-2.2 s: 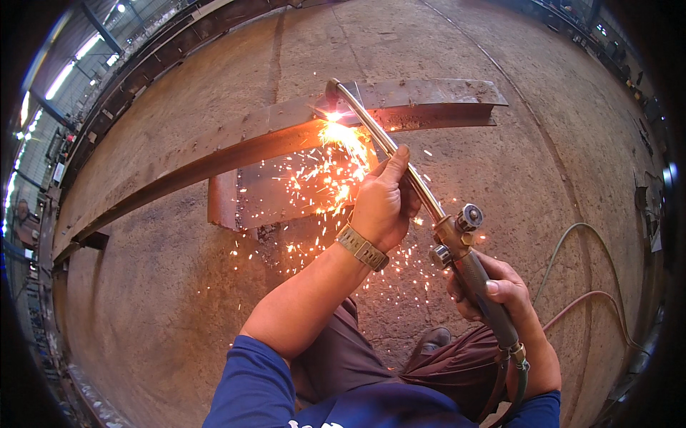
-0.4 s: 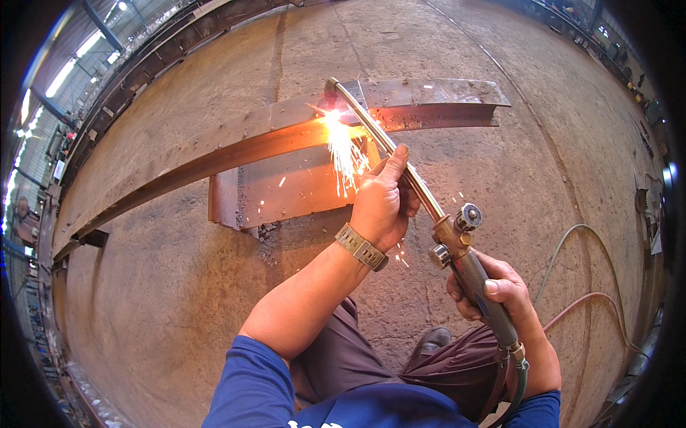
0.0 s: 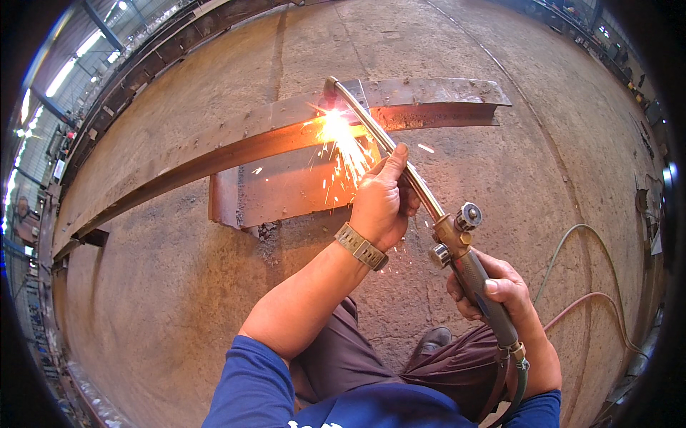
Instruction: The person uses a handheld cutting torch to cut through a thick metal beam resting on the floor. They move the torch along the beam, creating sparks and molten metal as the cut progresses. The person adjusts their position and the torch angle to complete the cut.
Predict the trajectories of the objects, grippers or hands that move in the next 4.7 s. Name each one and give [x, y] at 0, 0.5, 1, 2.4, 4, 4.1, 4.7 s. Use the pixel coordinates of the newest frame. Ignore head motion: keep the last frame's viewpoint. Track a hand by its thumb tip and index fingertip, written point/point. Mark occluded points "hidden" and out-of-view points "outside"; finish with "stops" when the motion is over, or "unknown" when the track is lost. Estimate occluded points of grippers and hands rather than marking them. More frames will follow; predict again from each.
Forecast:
gas cutting torch: [439, 216] [441, 215] [441, 214] [469, 229] [502, 248] [500, 251] [482, 262]
left hand: [397, 146]/[405, 168] [398, 146]/[406, 168] [397, 147]/[405, 166] [452, 164]/[454, 186] [510, 193]/[508, 233] [509, 198]/[507, 238] [488, 217]/[484, 247]
right hand: [492, 285]/[450, 247] [492, 283]/[451, 246] [491, 283]/[450, 247] [507, 320]/[472, 273] [539, 404]/[516, 361] [536, 407]/[513, 365] [517, 396]/[498, 369]

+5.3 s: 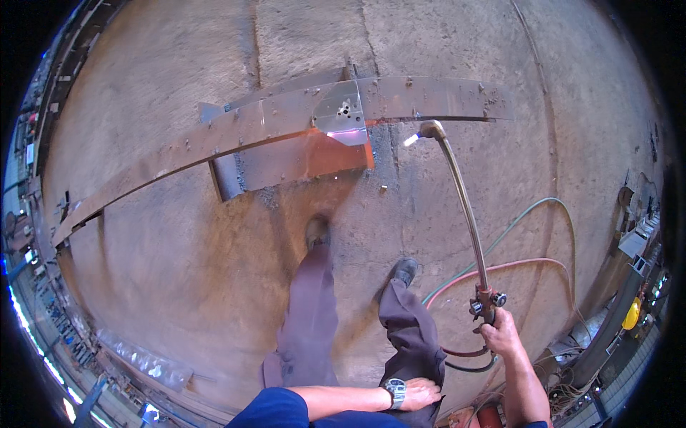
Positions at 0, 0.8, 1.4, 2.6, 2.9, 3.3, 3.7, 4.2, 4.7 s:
gas cutting torch: [479, 260] [448, 235] [450, 239] [441, 232] stops
left hand: [429, 407]/[431, 401] [431, 247]/[438, 224] [450, 215]/[447, 217] [440, 199]/[436, 206] stops
right hand: [487, 328]/[481, 317] [461, 291]/[455, 271] [456, 282]/[451, 259] [444, 275]/[440, 255] stops

